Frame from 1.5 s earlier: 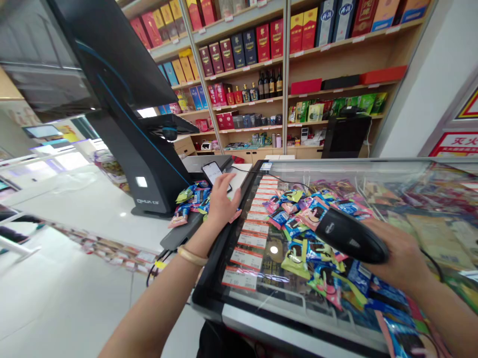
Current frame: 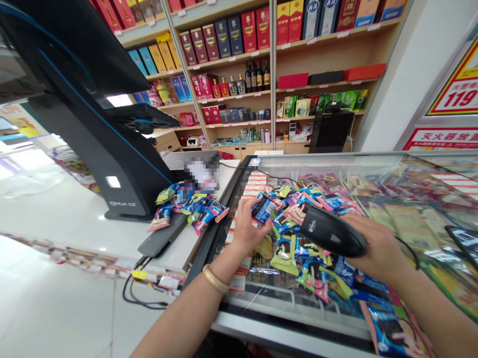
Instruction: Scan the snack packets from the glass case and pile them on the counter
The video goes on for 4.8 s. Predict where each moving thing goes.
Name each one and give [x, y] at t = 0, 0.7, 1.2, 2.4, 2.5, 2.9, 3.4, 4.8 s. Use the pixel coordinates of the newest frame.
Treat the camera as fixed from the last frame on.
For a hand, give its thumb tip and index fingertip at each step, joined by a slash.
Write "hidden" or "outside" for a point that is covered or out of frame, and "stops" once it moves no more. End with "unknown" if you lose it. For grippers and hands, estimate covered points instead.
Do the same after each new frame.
black handheld barcode scanner: [332, 232] [336, 233] [335, 233] [341, 223] [342, 223] [334, 230] [333, 231] [342, 222]
blue and pink snack packet: [264, 210] [247, 200] [212, 198] hidden hidden hidden hidden hidden
blue and green snack packet: [285, 254] [285, 254] [285, 254] [282, 240] [280, 233] [272, 219] [270, 219] hidden
left hand: [264, 216]/[261, 202] [248, 206]/[243, 192] [219, 202]/[217, 195] [283, 246]/[284, 241] [283, 234]/[279, 233] [272, 215]/[274, 218] [270, 215]/[273, 218] [285, 233]/[285, 211]
right hand: [340, 237]/[331, 233] [339, 239]/[330, 231] [340, 239]/[332, 232] [344, 227]/[341, 224] [344, 228]/[341, 224] [339, 235]/[334, 231] [339, 235]/[331, 231] [345, 228]/[342, 224]

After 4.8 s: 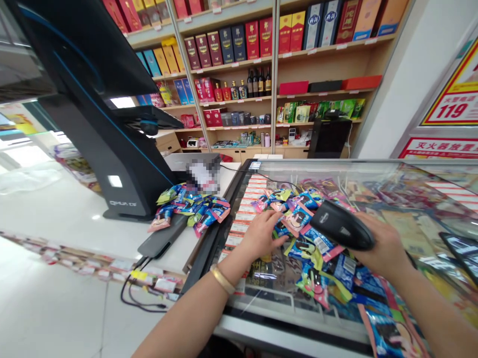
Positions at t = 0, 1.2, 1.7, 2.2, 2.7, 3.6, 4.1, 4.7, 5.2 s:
black handheld barcode scanner: [341, 226] [336, 228] [332, 234] [332, 234] [340, 234] [344, 225] [339, 224] [334, 232] [327, 239]
blue and pink snack packet: [281, 227] [257, 208] [269, 207] [274, 211] [229, 188] hidden hidden hidden hidden
blue and pink snack packet: hidden hidden hidden hidden [276, 236] [276, 236] [279, 235] [267, 213] [269, 212]
left hand: [285, 237]/[285, 214] [251, 196]/[256, 207] [258, 203]/[269, 208] [265, 208]/[271, 209] [231, 190]/[228, 186] [207, 186]/[208, 178] [279, 249]/[286, 230] [264, 206]/[273, 215] [264, 206]/[272, 215]
right hand: [344, 232]/[341, 228] [340, 235]/[333, 226] [339, 240]/[330, 234] [337, 240]/[330, 235] [343, 242]/[337, 231] [344, 231]/[343, 222] [342, 231]/[337, 224] [338, 238]/[331, 231] [333, 243]/[326, 239]

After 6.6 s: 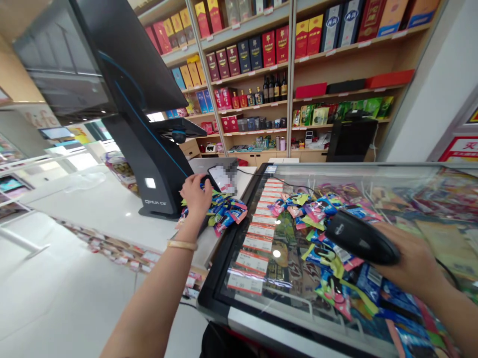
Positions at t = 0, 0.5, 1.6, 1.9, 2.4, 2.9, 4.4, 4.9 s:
black handheld barcode scanner: [361, 238] [360, 230] [352, 242] [349, 244] [351, 245] [354, 245] [354, 240] [354, 244]
blue and pink snack packet: [276, 207] [278, 204] [283, 205] [286, 207] [285, 207] [237, 192] hidden hidden
blue and green snack packet: hidden hidden hidden hidden hidden [278, 216] [270, 205] [275, 205]
left hand: [206, 181]/[206, 175] [282, 210]/[278, 199] [287, 217]/[286, 205] [297, 224]/[294, 208] [292, 218]/[292, 209] [237, 197]/[233, 186] [270, 207]/[272, 206] [277, 212]/[277, 196]
right hand: [365, 244]/[357, 234] [363, 239]/[359, 231] [361, 248]/[350, 243] [357, 249]/[348, 245] [358, 251]/[348, 245] [362, 252]/[351, 243] [362, 246]/[353, 242] [360, 251]/[350, 242]

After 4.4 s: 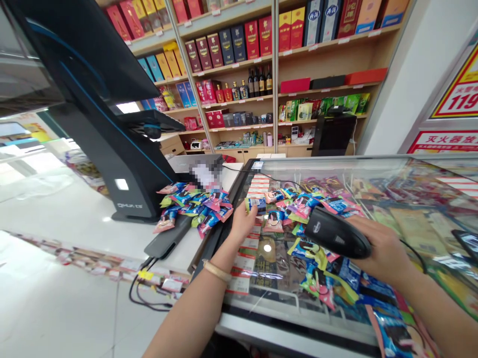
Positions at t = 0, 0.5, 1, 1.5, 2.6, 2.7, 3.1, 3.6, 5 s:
blue and green snack packet: [256, 203] [261, 202] [265, 204] [226, 188] hidden hidden hidden hidden hidden
blue and pink snack packet: [273, 221] [273, 221] [273, 221] [273, 221] [275, 221] [275, 220] [266, 211] [272, 204] [191, 195]
left hand: [257, 205]/[259, 203] [264, 210]/[263, 193] [266, 211]/[267, 195] [225, 193]/[228, 181] [280, 231]/[279, 209] [277, 230]/[280, 209] [270, 221]/[269, 202] [268, 209]/[269, 196] [199, 194]/[195, 187]

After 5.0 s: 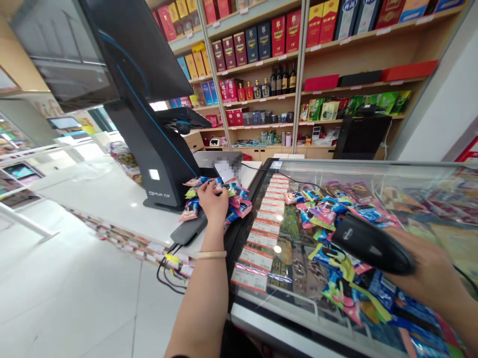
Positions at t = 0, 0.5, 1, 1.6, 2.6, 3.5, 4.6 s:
black handheld barcode scanner: [371, 245] [372, 241] [378, 233] [377, 233] [370, 237] [376, 240] [375, 233]
blue and green snack packet: hidden hidden [324, 244] [326, 250] [301, 205] [216, 229] [216, 229]
left hand: [221, 188]/[217, 181] [223, 187]/[215, 179] [330, 260]/[336, 245] [318, 255]/[329, 251] [303, 212]/[297, 206] [204, 238]/[213, 226] [325, 269]/[334, 249]
right hand: [378, 254]/[367, 240] [379, 247]/[369, 236] [377, 241]/[377, 238] [377, 241]/[376, 236] [375, 245]/[367, 239] [379, 246]/[374, 236] [371, 242]/[370, 234]

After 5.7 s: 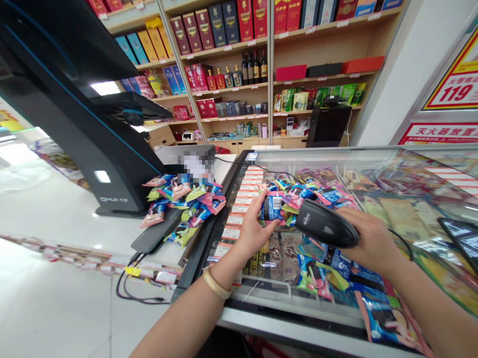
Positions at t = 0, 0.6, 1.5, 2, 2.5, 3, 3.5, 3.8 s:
black handheld barcode scanner: [326, 224] [330, 223] [335, 220] [335, 216] [335, 214] [335, 218] [327, 227] [326, 230]
blue and pink snack packet: hidden hidden hidden [319, 284] [304, 269] [264, 213] [261, 206] [264, 208]
left hand: [278, 221]/[271, 192] [276, 214]/[271, 191] [185, 240]/[192, 222] [244, 244]/[247, 222] [300, 285]/[312, 256] [264, 211]/[268, 201] [270, 215]/[263, 192] [272, 217]/[266, 193]
right hand: [332, 230]/[323, 224] [334, 230]/[327, 223] [339, 228]/[334, 218] [337, 224]/[335, 220] [333, 225]/[333, 218] [336, 225]/[332, 219] [332, 233]/[325, 231] [329, 235]/[324, 233]

